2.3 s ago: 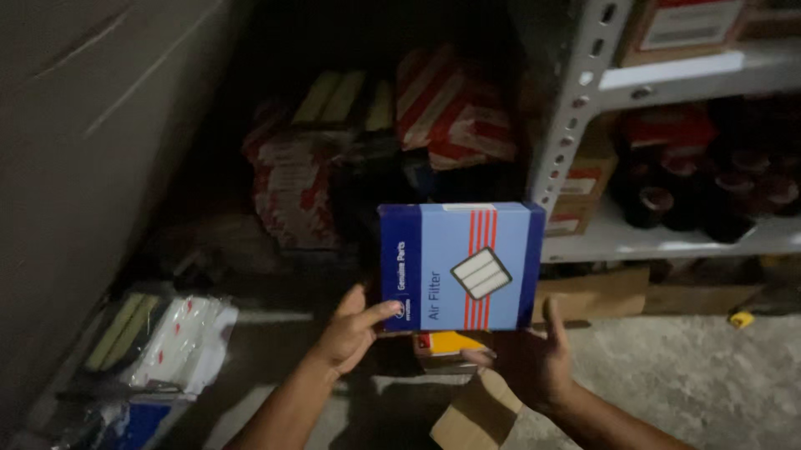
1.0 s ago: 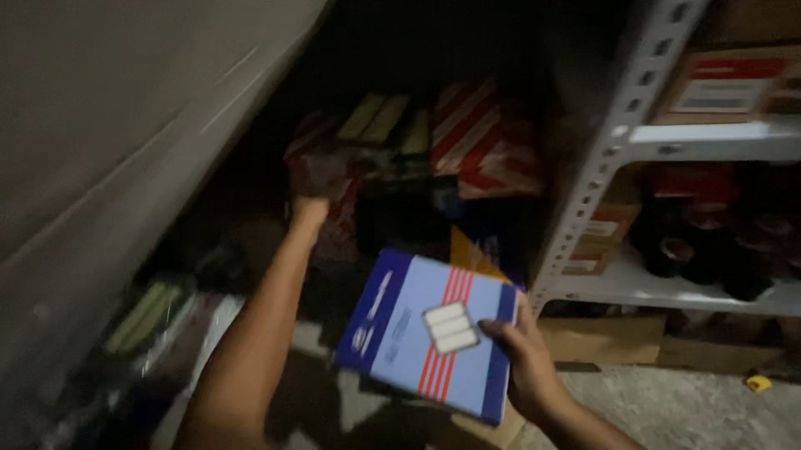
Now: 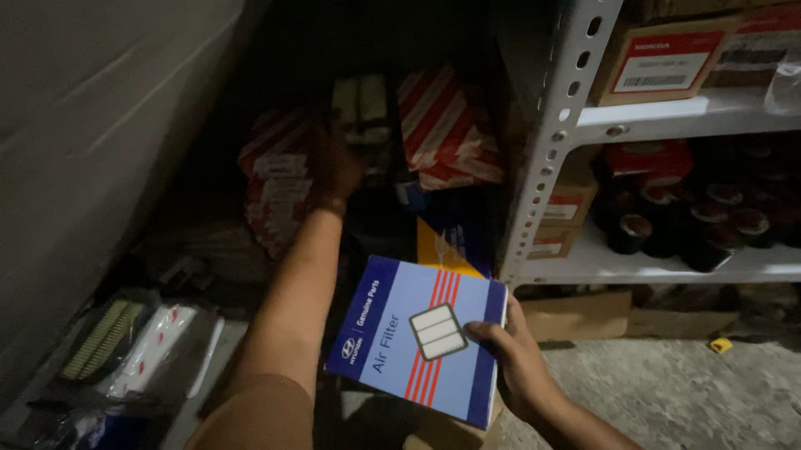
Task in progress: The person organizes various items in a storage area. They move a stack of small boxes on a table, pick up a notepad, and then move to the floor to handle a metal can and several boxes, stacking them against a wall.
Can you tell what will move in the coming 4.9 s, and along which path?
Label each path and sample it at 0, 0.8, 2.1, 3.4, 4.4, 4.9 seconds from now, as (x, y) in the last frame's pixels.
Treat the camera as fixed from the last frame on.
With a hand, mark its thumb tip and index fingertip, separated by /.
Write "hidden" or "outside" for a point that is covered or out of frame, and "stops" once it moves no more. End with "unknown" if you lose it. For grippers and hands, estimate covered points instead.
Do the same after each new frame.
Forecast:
blue Hyundai air filter box: (417, 339) (412, 354) (447, 338) (514, 336) (476, 336) (458, 335)
red and white striped boxes: (448, 129) (460, 109) (367, 318) (439, 338) (471, 342) (364, 308)
left hand: (360, 108)/(351, 107) (426, 57)/(450, 76) (298, 392)/(306, 347) (395, 378)/(366, 340) (443, 420)/(393, 350) (322, 323)/(349, 304)
right hand: (476, 328)/(484, 292) (474, 339)/(476, 303) (481, 309)/(472, 299) (509, 304)/(489, 298) (522, 310)/(516, 300) (503, 304)/(494, 300)

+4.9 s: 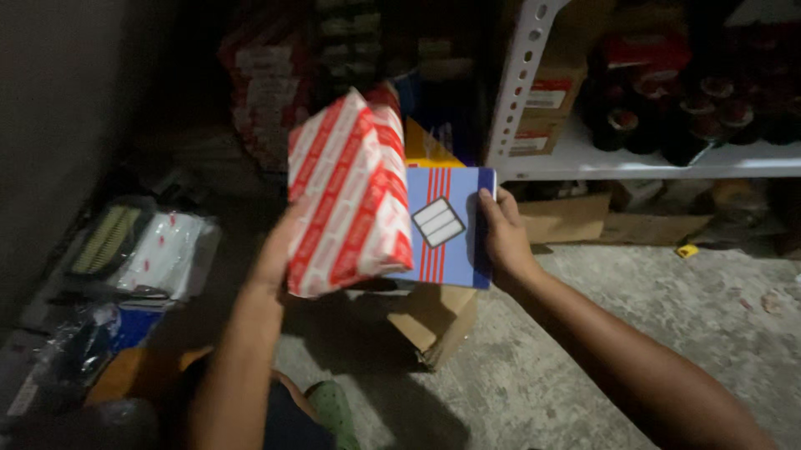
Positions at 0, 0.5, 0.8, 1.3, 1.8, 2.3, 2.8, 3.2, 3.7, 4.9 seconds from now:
blue Hyundai air filter box: (441, 226) (463, 227) (470, 218) (446, 243) (419, 238) (328, 199) (363, 215) (425, 200) (448, 163) (400, 119)
red and white striped boxes: (349, 194) (392, 196) (409, 194) (376, 233) (364, 241) (262, 209) (303, 218) (369, 220) (365, 218) (295, 240)
left hand: (307, 201)/(335, 190) (363, 245)/(351, 198) (390, 303)/(349, 186) (343, 227)/(356, 220) (318, 230)/(330, 230) (221, 209)/(237, 199) (249, 209)/(278, 199) (309, 199)/(334, 197) (295, 190)/(328, 184) (246, 222)/(256, 225)
right hand: (485, 195)/(477, 194) (483, 192)/(475, 194) (488, 190)/(476, 191) (461, 210)/(446, 208) (424, 201)/(417, 190) (373, 225)/(356, 228) (386, 218)/(380, 209) (430, 217)/(445, 167) (492, 181)/(513, 114) (438, 156)/(460, 121)

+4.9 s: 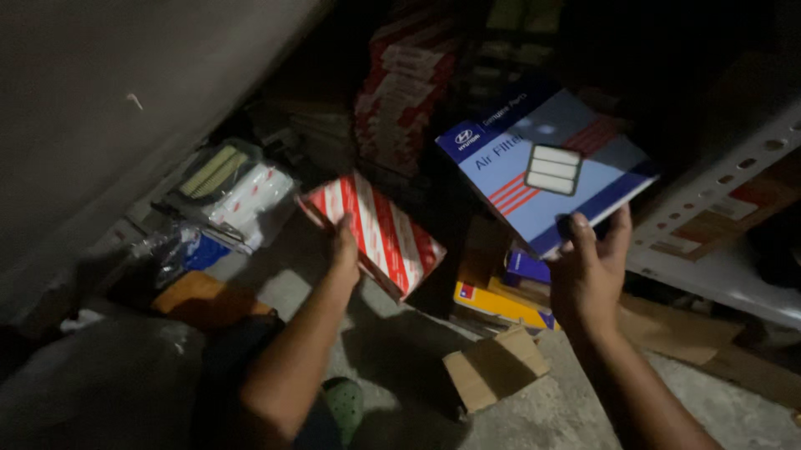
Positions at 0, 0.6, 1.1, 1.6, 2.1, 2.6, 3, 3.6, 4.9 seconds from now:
blue Hyundai air filter box: (546, 166) (471, 210) (363, 166) (326, 98) hidden hidden hidden hidden hidden
red and white striped boxes: (376, 233) (394, 304) (394, 298) (394, 298) (394, 298) (398, 310) (378, 309) (298, 149) (354, 78)
left hand: (346, 208)/(351, 210) (360, 235)/(365, 233) (343, 185)/(350, 189) (325, 93)/(326, 100) (353, 117)/(340, 120) (388, 297)/(353, 275) (364, 323)/(378, 289) (263, 163)/(271, 156) (352, 83)/(358, 92)
right hand: (576, 222)/(612, 189) (512, 248)/(540, 217) (463, 286)/(476, 239) (471, 380)/(476, 355) (467, 410)/(471, 378) (455, 372)/(466, 351) (456, 380)/(463, 361) (456, 373)/(464, 351) (455, 372)/(463, 354)

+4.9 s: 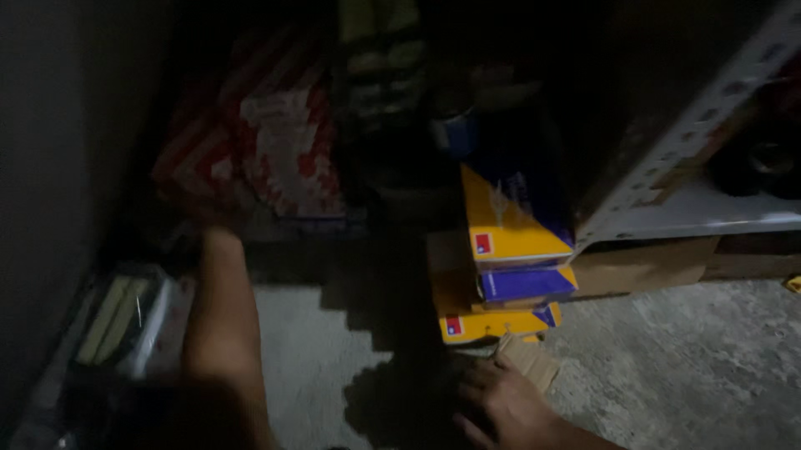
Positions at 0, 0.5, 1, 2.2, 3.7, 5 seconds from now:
blue metal can: (453, 125) (453, 125) (395, 107) (371, 161) (720, 184) (684, 146)
left hand: (208, 157)/(221, 162) (437, 133)/(383, 85) (425, 114)/(365, 68) (386, 169)/(359, 183) (535, 297)/(530, 264) (462, 18)/(493, 23)
right hand: (467, 425)/(466, 398) (459, 419)/(455, 388) (466, 425)/(463, 400) (464, 424)/(460, 392) (689, 210)/(787, 175) (603, 263)/(627, 237)

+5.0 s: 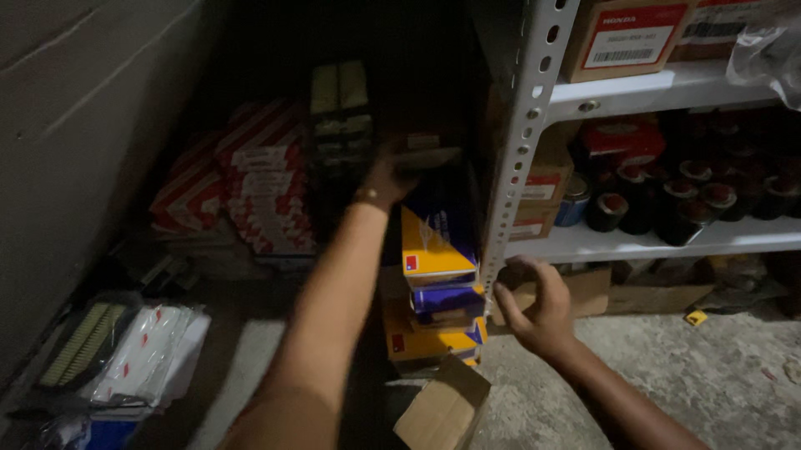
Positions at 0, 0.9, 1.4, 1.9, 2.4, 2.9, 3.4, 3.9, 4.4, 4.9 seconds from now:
flat brown cardboard box: (423, 130) (408, 90) (423, 259) (526, 254) (479, 393) (471, 394) (453, 410) (455, 402) (470, 403) (621, 370)
white Honda box with red label: (428, 159) (419, 129) (342, 239) (368, 259) (354, 253) (325, 263) (258, 275) (290, 291) (269, 285) (263, 289)
left hand: (394, 110)/(421, 113) (370, 83)/(408, 79) (364, 329)/(364, 300) (332, 320)/(344, 312) (298, 343)/(311, 318) (264, 327)/(279, 300) (203, 320)/(219, 297) (217, 316)/(248, 289) (201, 324)/(229, 284) (189, 336)/(216, 286)
right hand: (501, 284)/(513, 262) (495, 294)/(503, 274) (459, 288)/(469, 254) (557, 273)/(537, 268) (493, 355)/(488, 336) (478, 361)/(478, 338) (461, 367)/(465, 338) (465, 365)/(468, 345) (482, 358)/(487, 340) (618, 340)/(610, 353)

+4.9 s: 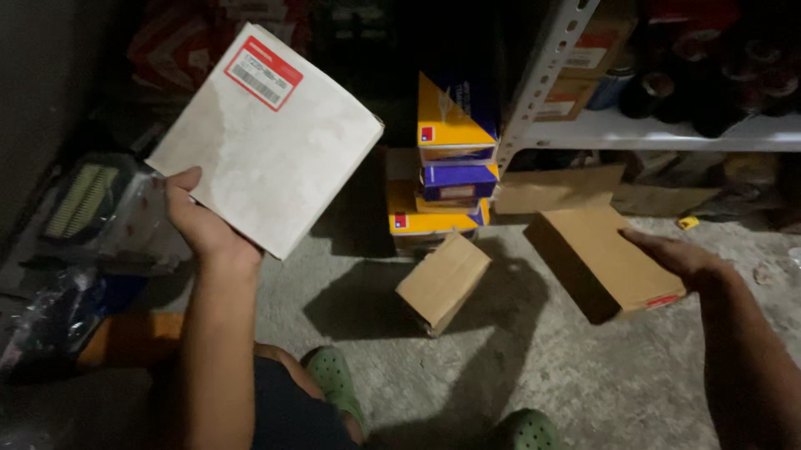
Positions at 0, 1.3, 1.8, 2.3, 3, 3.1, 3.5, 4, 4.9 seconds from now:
flat brown cardboard box: (613, 259) (560, 311) stops
white Honda box with red label: (267, 140) (398, 203) (403, 196) (406, 186) (416, 211) (408, 211) (396, 243) (399, 209) (401, 229)
left hand: (192, 171)/(215, 126) (323, 182)/(346, 172) (296, 163)/(332, 153) (284, 158)/(319, 149) (321, 183)/(349, 175) (308, 182)/(344, 174) (267, 170)/(335, 156) (287, 164)/(333, 155) (325, 173)/(380, 182)
right hand: (621, 229)/(607, 243) (472, 216)/(470, 178) (470, 225)/(473, 175) (468, 224)/(467, 197) (478, 207)/(473, 172) (482, 198)/(467, 183) (482, 228)/(452, 223) (462, 221)/(461, 160) (444, 232)/(470, 153)

